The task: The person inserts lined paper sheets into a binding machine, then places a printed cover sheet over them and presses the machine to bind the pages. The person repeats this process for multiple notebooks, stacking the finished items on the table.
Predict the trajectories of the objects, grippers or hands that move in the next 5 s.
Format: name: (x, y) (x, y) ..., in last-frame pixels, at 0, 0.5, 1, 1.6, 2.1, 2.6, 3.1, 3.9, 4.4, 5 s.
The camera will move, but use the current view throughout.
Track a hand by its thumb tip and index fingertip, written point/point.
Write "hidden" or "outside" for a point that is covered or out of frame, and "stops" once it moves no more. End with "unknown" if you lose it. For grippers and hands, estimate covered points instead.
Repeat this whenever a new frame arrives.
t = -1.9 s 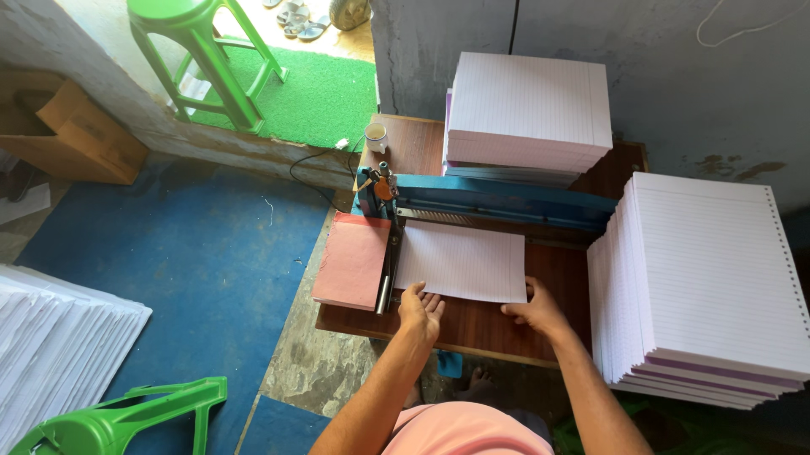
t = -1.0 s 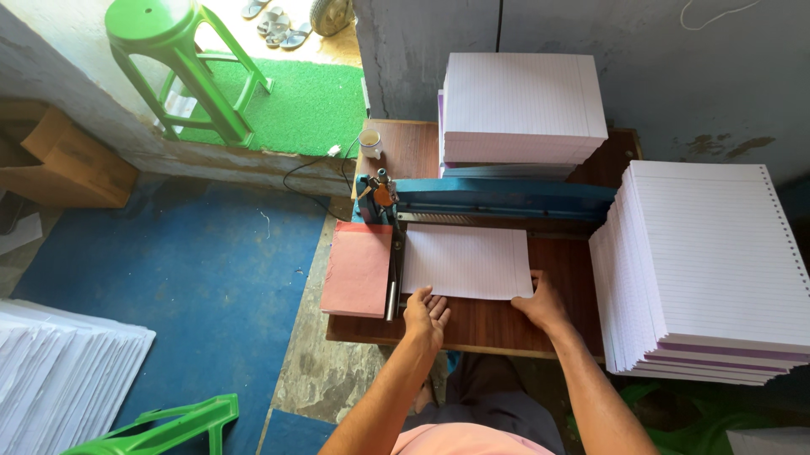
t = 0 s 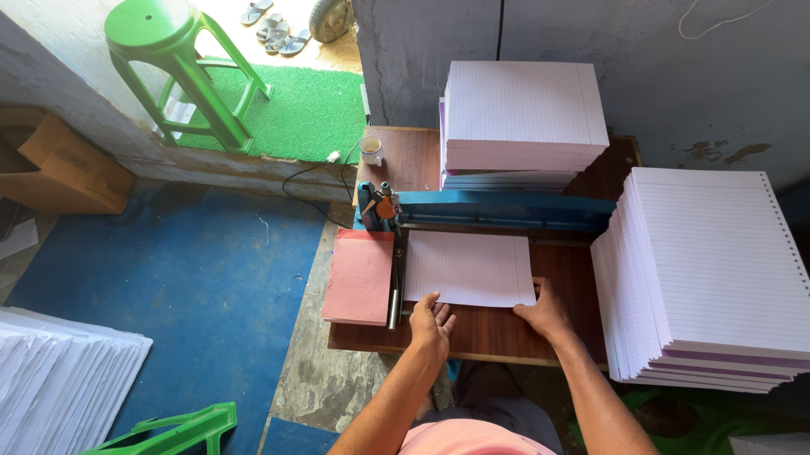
bunch of lined paper sheets: (468, 269) (468, 270) (464, 271) (466, 276) (484, 252) (474, 220) (587, 226) (704, 257) stops
left hand: (434, 294)/(433, 298) (431, 296)/(432, 300) (430, 311)/(434, 306) (464, 314)/(473, 294) (458, 261)/(466, 247) (423, 213)/(430, 208) (522, 214)/(523, 211) (638, 233)/(619, 214) (640, 238)/(612, 220) (683, 246)/(600, 227)
right hand: (516, 308)/(535, 280) (529, 291)/(530, 284) (521, 295)/(519, 293) (526, 304)/(524, 302) (532, 269)/(515, 267) (532, 245)/(527, 239) (655, 232)/(649, 226) (766, 267)/(767, 260) (765, 268)/(766, 259) (799, 236)/(744, 243)

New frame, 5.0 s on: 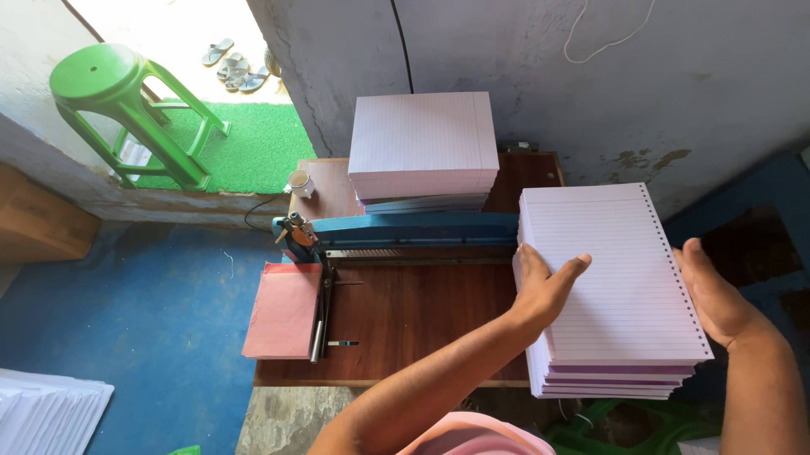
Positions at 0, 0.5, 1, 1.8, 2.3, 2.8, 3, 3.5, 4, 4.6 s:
bunch of lined paper sheets: (607, 268) (610, 271) (577, 271) stops
bunch of lined paper sheets: (423, 131) (423, 131) (423, 131) (423, 131) (423, 131) (421, 131) (415, 129) (415, 140) (420, 154) (417, 199)
left hand: (586, 259)/(522, 244) (585, 256)/(525, 245) (512, 235)/(477, 234) (442, 230)/(424, 225) (443, 229)/(427, 226) (442, 229)/(438, 229) (441, 219)/(445, 221) (433, 174)/(446, 182) (438, 190)/(447, 195) (423, 230)/(431, 236)
right hand: (686, 242)/(657, 249) (673, 241)/(644, 252) (648, 197)/(686, 172) (494, 168)/(494, 164) (497, 164)/(495, 161) (496, 163)/(500, 161) (499, 147)/(506, 154) (481, 181)/(486, 182) (491, 178)/(519, 161) (488, 232)/(483, 227)

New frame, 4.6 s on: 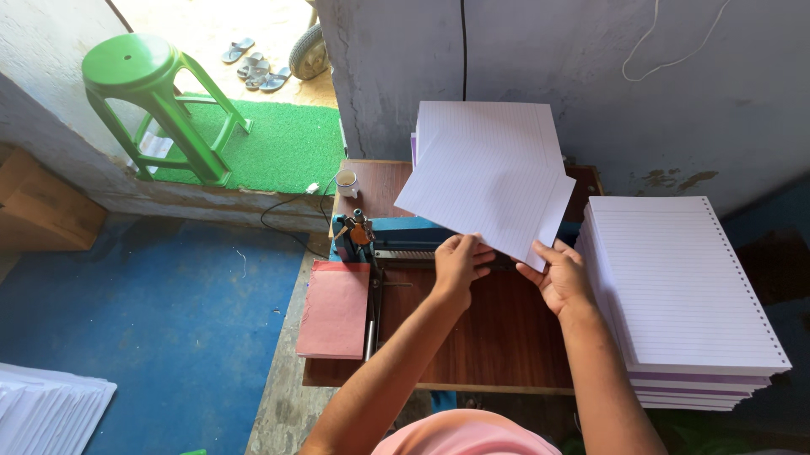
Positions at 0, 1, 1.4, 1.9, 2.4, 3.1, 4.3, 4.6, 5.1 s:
bunch of lined paper sheets: (486, 202) (457, 311) (451, 301) (444, 299) (440, 297) (445, 297) stops
left hand: (474, 235)/(480, 241) (408, 334)/(410, 335) (406, 326)/(408, 323) (403, 313)/(401, 312) (404, 318)/(402, 325) (409, 323)/(410, 323) stops
right hand: (538, 240)/(530, 235) (513, 336)/(507, 330) (508, 318)/(505, 316) (505, 320)/(504, 310) (498, 321)/(500, 308) (492, 339)/(505, 313) (495, 335)/(509, 311) (494, 335)/(510, 310) (493, 327)/(510, 307)

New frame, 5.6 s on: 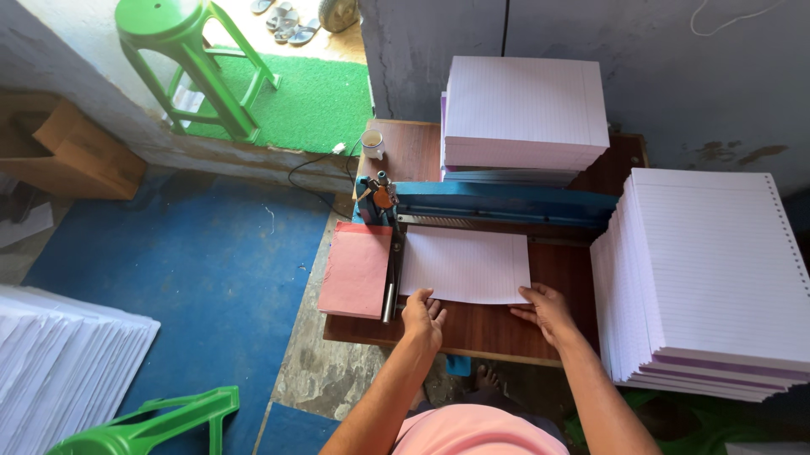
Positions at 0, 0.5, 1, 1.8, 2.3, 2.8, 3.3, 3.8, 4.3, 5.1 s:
bunch of lined paper sheets: (464, 265) (468, 268) (475, 278) (506, 225) (633, 238) (770, 261) (757, 262) (756, 259) (732, 263) (732, 263)
left hand: (427, 289)/(429, 291) (448, 308)/(434, 290) (473, 309)/(483, 288) (450, 225)/(454, 227) (538, 213)/(537, 209) (642, 233)/(628, 227) (635, 234)/(612, 218) (680, 250)/(606, 229) (620, 231)/(574, 212) (518, 170)/(499, 168)
right hand: (521, 287)/(518, 288) (520, 297)/(517, 296) (526, 307)/(525, 310) (525, 262)/(521, 254) (666, 270)/(664, 263) (794, 288)/(794, 280) (772, 294)/(785, 287) (784, 273)/(754, 282) (760, 228)/outside (575, 156)/(574, 136)

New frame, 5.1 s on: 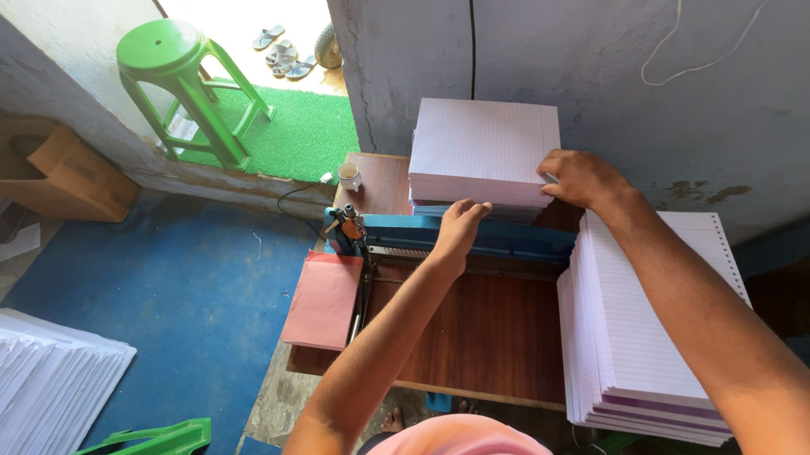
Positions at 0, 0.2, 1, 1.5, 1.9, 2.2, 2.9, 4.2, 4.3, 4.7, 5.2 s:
bunch of lined sheets with printed teal cover: (486, 140) (486, 140) (485, 134) (485, 147) (475, 166) (451, 196) (428, 316) (440, 296) stops
left hand: (487, 205)/(471, 202) (485, 209)/(474, 208) (490, 183)/(499, 188) (461, 169)/(468, 177) (453, 186)/(461, 191) (426, 222)/(435, 228) (411, 345)/(425, 349) (419, 316)/(420, 326) (414, 317)/(416, 325) stops
right hand: (542, 193)/(542, 174) (544, 189)/(543, 176) (548, 163)/(555, 165) (541, 184)/(551, 184) (524, 228)/(540, 203) (527, 248)/(537, 242) (494, 356)/(486, 355) (498, 330)/(494, 329) (498, 330)/(496, 327) (491, 344)/(503, 320) (496, 342)/(507, 324)

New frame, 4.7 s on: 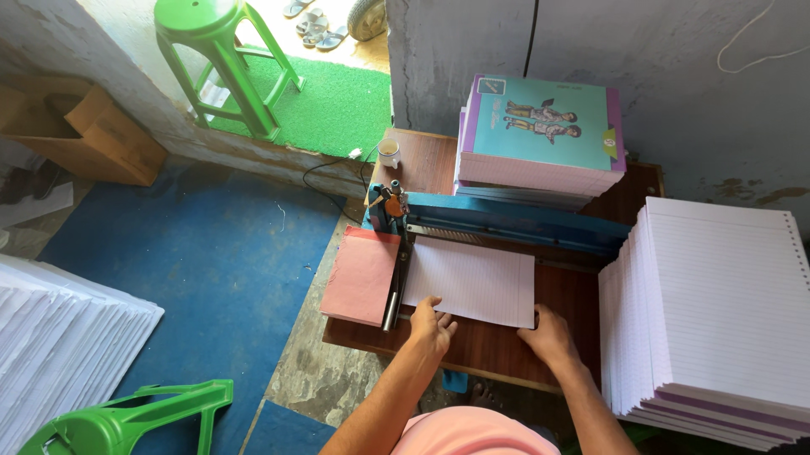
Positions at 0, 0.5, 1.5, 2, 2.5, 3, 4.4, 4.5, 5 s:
bunch of lined sheets with printed teal cover: (470, 282) (473, 282) (472, 282) (473, 282) (471, 282) (466, 283) (478, 229) (474, 222) (562, 236)
left hand: (437, 299)/(434, 306) (438, 302)/(436, 309) (436, 302)/(437, 309) (437, 301)/(437, 309) (435, 301)/(436, 308) (425, 313)/(427, 311) (431, 230)/(438, 229) (428, 229)/(435, 223) (503, 230)/(510, 225)
right hand: (517, 331)/(531, 308) (522, 329)/(533, 312) (521, 329)/(531, 312) (523, 330)/(533, 312) (522, 325)/(532, 311) (524, 319)/(525, 316) (524, 259)/(516, 250) (528, 258)/(521, 248) (631, 269)/(626, 263)

